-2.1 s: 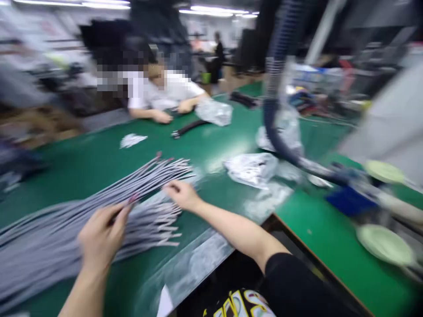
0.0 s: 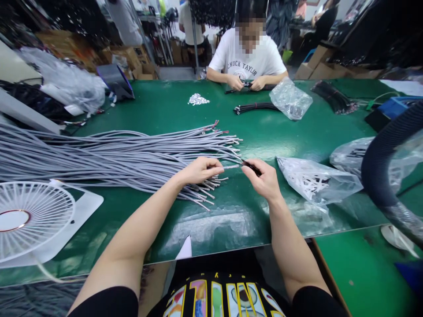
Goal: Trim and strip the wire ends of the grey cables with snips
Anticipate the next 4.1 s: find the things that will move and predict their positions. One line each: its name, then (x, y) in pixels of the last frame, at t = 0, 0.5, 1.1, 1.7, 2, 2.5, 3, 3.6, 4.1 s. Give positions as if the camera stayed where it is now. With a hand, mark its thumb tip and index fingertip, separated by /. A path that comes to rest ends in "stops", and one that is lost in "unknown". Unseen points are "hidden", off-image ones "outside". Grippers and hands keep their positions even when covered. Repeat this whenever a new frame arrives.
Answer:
black snips: (251, 166) (245, 170) (242, 170) (242, 168) (240, 169) (237, 171) stops
left hand: (223, 170)/(219, 175) (222, 174)/(227, 171) (222, 175)/(227, 172) (223, 170)/(227, 169) (223, 171)/(227, 169) (224, 171)/(227, 171) stops
right hand: (243, 167)/(242, 166) (239, 170)/(239, 167) (236, 172)/(235, 169) (235, 170)/(236, 170) (233, 170)/(234, 170) (231, 171)/(231, 171) (231, 171)/(232, 172) (233, 170)/(235, 172) (229, 171)/(230, 172)

